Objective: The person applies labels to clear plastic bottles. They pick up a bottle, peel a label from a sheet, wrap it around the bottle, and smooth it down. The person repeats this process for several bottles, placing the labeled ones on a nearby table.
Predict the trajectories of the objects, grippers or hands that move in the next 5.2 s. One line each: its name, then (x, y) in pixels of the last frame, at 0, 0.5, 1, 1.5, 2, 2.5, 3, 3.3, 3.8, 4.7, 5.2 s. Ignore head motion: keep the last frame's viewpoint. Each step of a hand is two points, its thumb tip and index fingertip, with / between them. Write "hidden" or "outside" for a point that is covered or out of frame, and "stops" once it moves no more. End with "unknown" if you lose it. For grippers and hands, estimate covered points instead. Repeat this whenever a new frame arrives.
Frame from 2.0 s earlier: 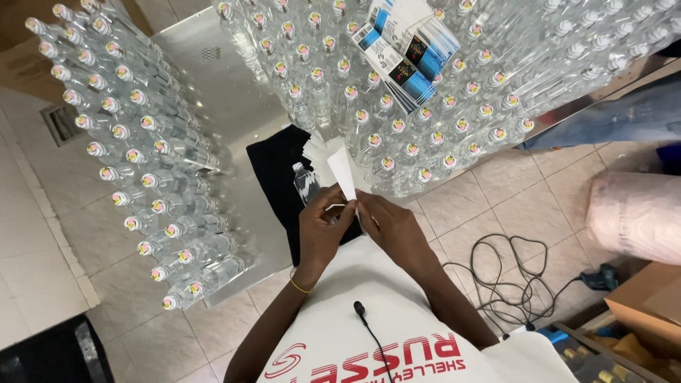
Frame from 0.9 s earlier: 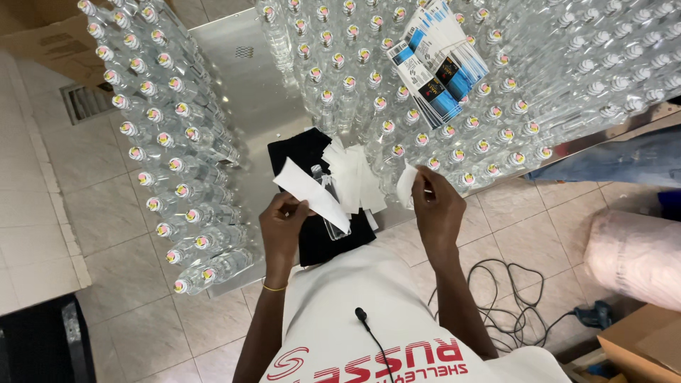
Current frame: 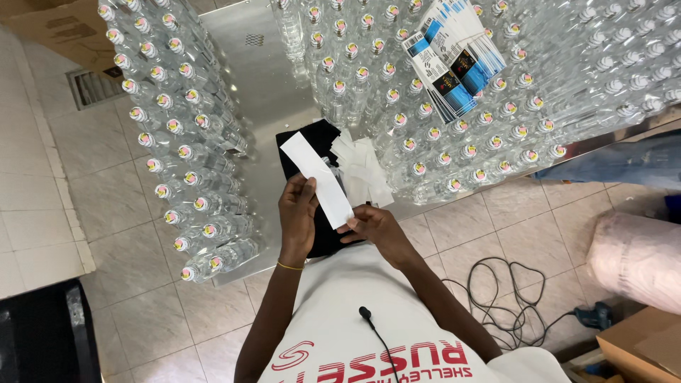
blue, black and white label: (318, 180) (357, 199) (360, 193) (370, 207) (399, 217) (399, 206) (410, 219) (435, 241) (376, 217) (363, 215) (339, 219)
white backing paper strip: hidden hidden hidden (326, 195) (350, 201) (360, 214) (362, 197) (363, 155) (371, 157) hidden hidden
left hand: (313, 177)/(313, 172) (350, 221)/(346, 209) (342, 216)/(345, 206) (304, 187)/(310, 190) (311, 182)/(316, 181) (335, 240)/(367, 186) (345, 175)/(359, 179) (348, 152)/(348, 151) (360, 224)/(366, 213) (342, 218)/(337, 205) (327, 221)/(328, 223)
right hand: (348, 222)/(341, 217) (362, 210)/(356, 210) (358, 211)/(349, 212) (388, 217)/(382, 212) (428, 226)/(425, 222) (431, 210)/(416, 199) (438, 220)/(430, 217) (459, 250)/(457, 245) (376, 260)/(366, 249) (363, 217)/(362, 215) (353, 214)/(352, 222)

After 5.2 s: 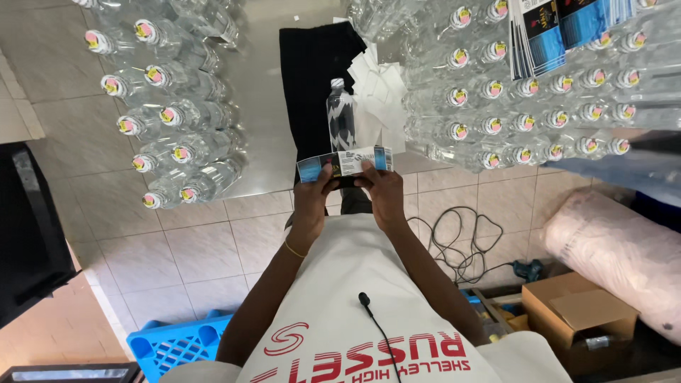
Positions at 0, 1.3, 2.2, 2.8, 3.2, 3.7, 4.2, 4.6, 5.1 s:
clear plastic bottle: (342, 122) (342, 122) (334, 127) (320, 136) (339, 147) (386, 117) (316, 148) (244, 90) (217, 48)
blue, black and white label: (345, 163) (343, 158) (341, 160) (358, 152) (363, 171) (334, 141) (306, 166) hidden hidden
left hand: (331, 163)/(329, 162) (330, 160)/(326, 158) (326, 166)/(332, 158) (314, 116)/(284, 95) (357, 137)/(325, 106) (355, 195)/(339, 165) (308, 171)/(288, 136) (292, 152)/(241, 131) (294, 126)/(265, 105)
right hand: (363, 161)/(359, 169) (357, 154)/(360, 159) (346, 158)/(353, 154) (376, 173)/(408, 145) (345, 182)/(369, 132) (341, 159)/(345, 110) (289, 191)/(300, 125) (238, 96)/(242, 55) (235, 70)/(250, 20)

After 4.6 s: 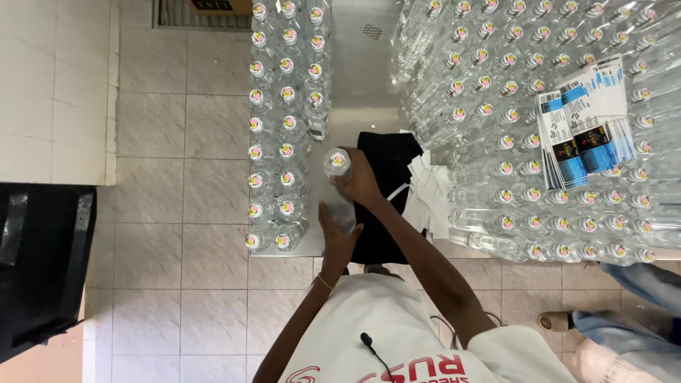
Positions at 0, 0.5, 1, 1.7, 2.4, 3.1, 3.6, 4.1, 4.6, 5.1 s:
clear plastic bottle: (339, 170) (327, 143) stops
clear plastic bottle: hidden hidden (459, 131) (410, 166) (379, 244) (367, 246) (386, 244) (412, 231) (461, 249) (461, 249)
blue, black and white label: hidden hidden hidden (567, 129) (387, 187) (384, 197) (425, 194) (435, 210) (441, 213) (460, 229)
left hand: (364, 222)/(321, 201) (358, 203)/(338, 185) (468, 143)/(454, 112) (390, 158)/(365, 144) (376, 211)/(381, 213) (363, 213)/(372, 218) (386, 213)/(380, 211) (410, 205)/(387, 194) (422, 190)/(421, 185) (437, 222)/(437, 216)
right hand: (330, 174)/(341, 146) (334, 156)/(353, 126) (552, 159)/(573, 146) (579, 149)/(579, 143) (398, 193)/(394, 195) (392, 211)/(388, 212) (437, 209)/(433, 210) (446, 225)/(438, 222) (459, 233)/(455, 223) (452, 234)/(470, 214)

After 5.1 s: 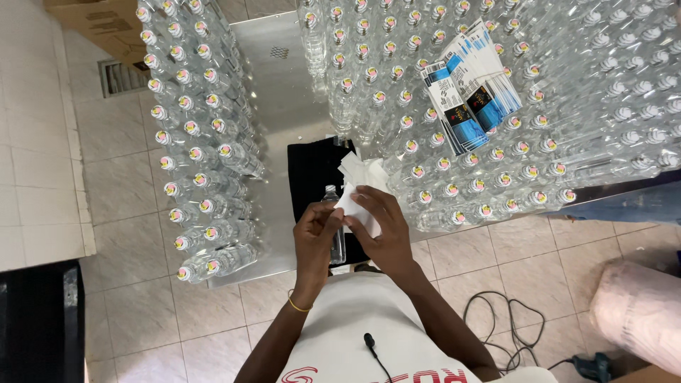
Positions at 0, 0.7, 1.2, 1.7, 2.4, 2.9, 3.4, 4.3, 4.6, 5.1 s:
blue, black and white label: (356, 210) (354, 223) (369, 220) (367, 215) (380, 218) (394, 228) (396, 228) (409, 210) (413, 244) (320, 235)
left hand: (337, 209)/(338, 203) (340, 219)/(341, 214) (352, 215)/(355, 211) (360, 218)/(363, 214) (367, 209)/(371, 206) (391, 217)/(384, 207) (391, 220)/(397, 201) (335, 156)/(338, 157) (374, 150)/(360, 142) (311, 220)/(315, 219)
right hand: (347, 216)/(353, 193) (349, 231)/(353, 214) (361, 224)/(362, 207) (372, 213)/(369, 205) (436, 234)/(427, 226) (419, 236)/(415, 236) (396, 220)/(396, 217) (444, 229)/(442, 221) (424, 252)/(424, 246) (351, 266)/(343, 262)

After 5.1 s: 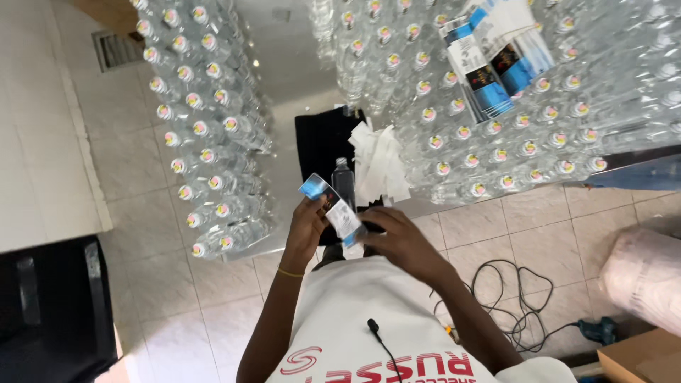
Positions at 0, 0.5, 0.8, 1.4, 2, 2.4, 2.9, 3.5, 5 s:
clear plastic bottle: (345, 191) (345, 191) (345, 191) (345, 191) (345, 191) (344, 194) (339, 191) (334, 197) (256, 167)
blue, black and white label: (333, 210) (343, 202) (342, 215) (345, 220) (346, 221) (345, 220) (355, 217) (356, 214) hidden
left hand: (323, 195)/(328, 193) (325, 200)/(325, 198) (328, 215)/(327, 216) (334, 221)/(328, 221) (334, 221)/(329, 221) (338, 218)/(332, 216) (329, 226)/(333, 209) (347, 190)/(322, 174) (303, 220)/(281, 206)
right hand: (367, 241)/(359, 238) (365, 240)/(365, 218) (363, 218)/(363, 220) (363, 222)/(365, 224) (363, 223)/(365, 223) (359, 222)/(362, 224) (356, 225)/(365, 209) (350, 229)/(371, 196) (255, 178)/(257, 152)

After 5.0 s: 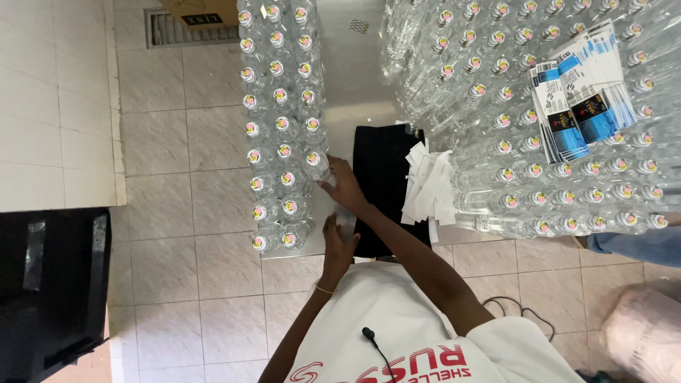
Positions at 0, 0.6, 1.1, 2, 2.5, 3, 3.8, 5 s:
clear plastic bottle: hidden (442, 97) (442, 97) (454, 100) (413, 184) (428, 211) stops
blue, black and white label: hidden hidden (561, 108) (540, 172) (450, 202) (423, 201) (421, 224) (457, 226)
left hand: (358, 231)/(334, 212) (357, 190)/(328, 179) (448, 103)/(434, 76) (457, 96)/(435, 76) (402, 159)/(383, 151) (395, 179)/(400, 181) (407, 217)/(409, 213) (432, 233)/(433, 219)
right hand: (318, 181)/(324, 156) (541, 149)/(544, 136) (564, 150)/(568, 141) (561, 213)/(565, 206) (479, 227)/(476, 216) (449, 226)/(445, 215) (415, 227)/(422, 208) (478, 207)/(481, 199)

